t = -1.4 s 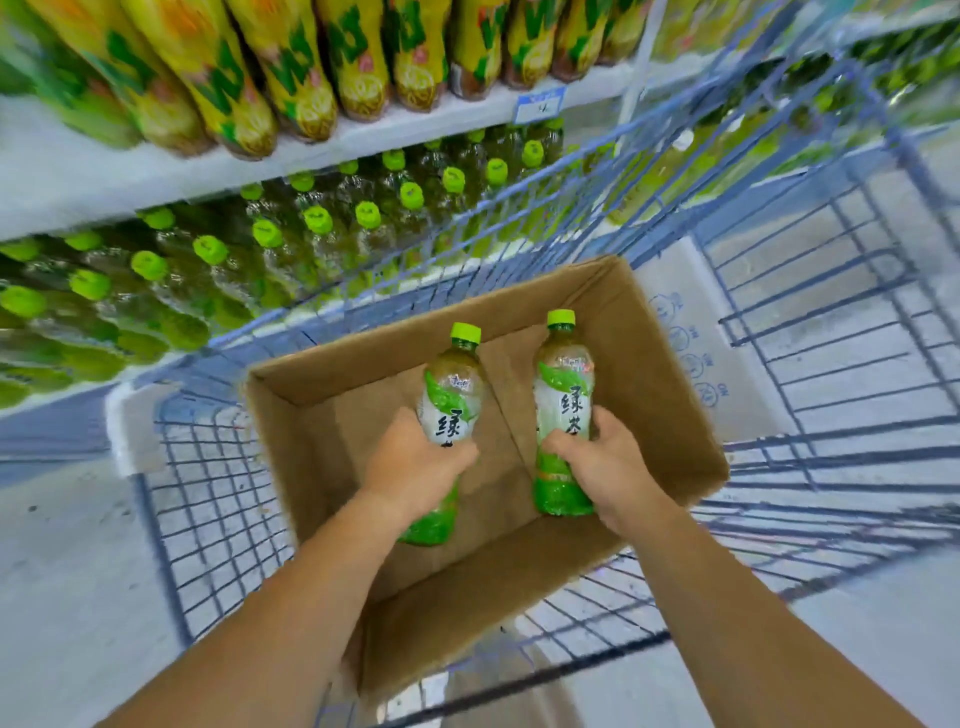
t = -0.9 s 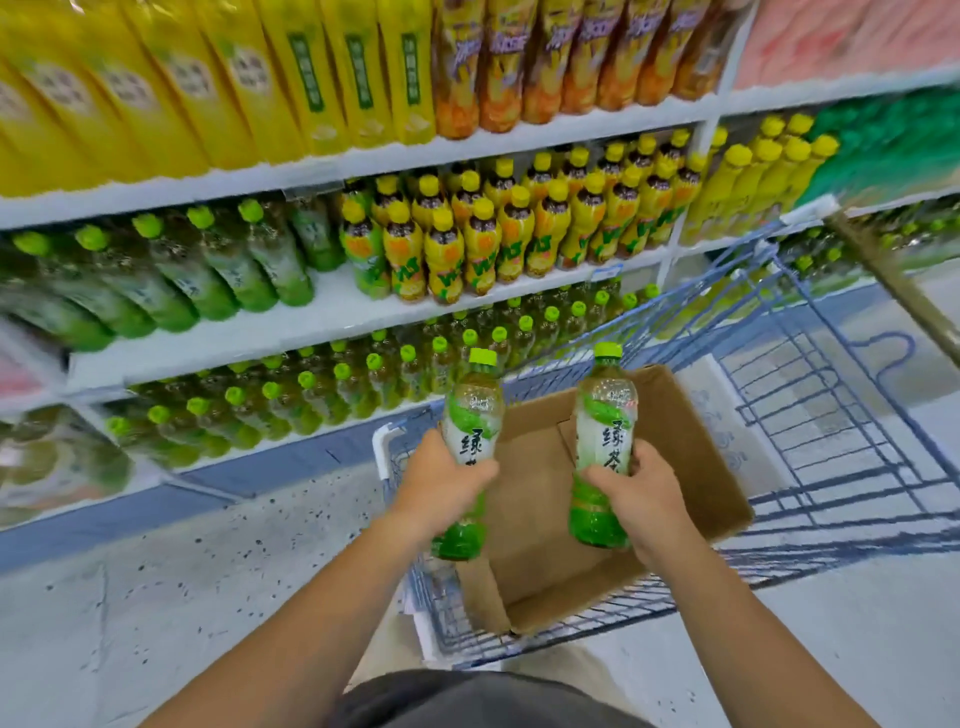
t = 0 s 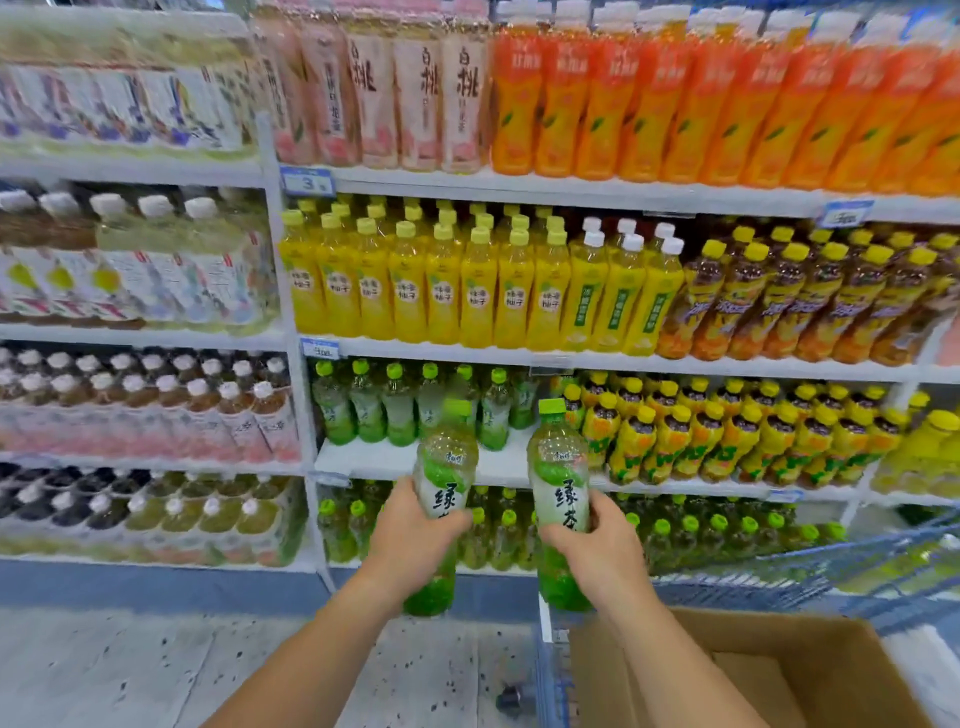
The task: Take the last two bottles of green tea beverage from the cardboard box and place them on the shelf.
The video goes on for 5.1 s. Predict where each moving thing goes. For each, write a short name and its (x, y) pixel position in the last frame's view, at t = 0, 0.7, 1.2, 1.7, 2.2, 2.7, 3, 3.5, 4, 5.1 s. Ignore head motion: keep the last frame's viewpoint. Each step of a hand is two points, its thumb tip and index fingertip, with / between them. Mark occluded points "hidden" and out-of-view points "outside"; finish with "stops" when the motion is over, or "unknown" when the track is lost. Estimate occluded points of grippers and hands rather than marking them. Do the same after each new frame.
green tea bottle with green cap: (439, 507) (442, 427) (457, 428) (461, 419) (456, 423) (447, 422) (415, 420) (329, 412) stops
green tea bottle with green cap: (559, 503) (513, 435) (523, 422) (531, 415) (533, 409) (530, 406) hidden hidden hidden hidden
left hand: (469, 513)/(445, 490) (458, 447)/(449, 423) (473, 450)/(465, 430) (477, 439)/(467, 422) (472, 441)/(462, 423) (464, 438)/(453, 422) (428, 441)/(415, 424) (329, 435)/(327, 416) (327, 441)/(325, 434) (320, 438)/(319, 429)
right hand: (541, 531)/(556, 504) (499, 454)/(514, 442) (508, 443)/(523, 424) (514, 448)/(528, 438) (517, 442)/(538, 442) (510, 445)/(518, 437) (404, 465)/(408, 438) (326, 451)/(328, 428) (326, 452)/(326, 434) (321, 448)/(334, 433)

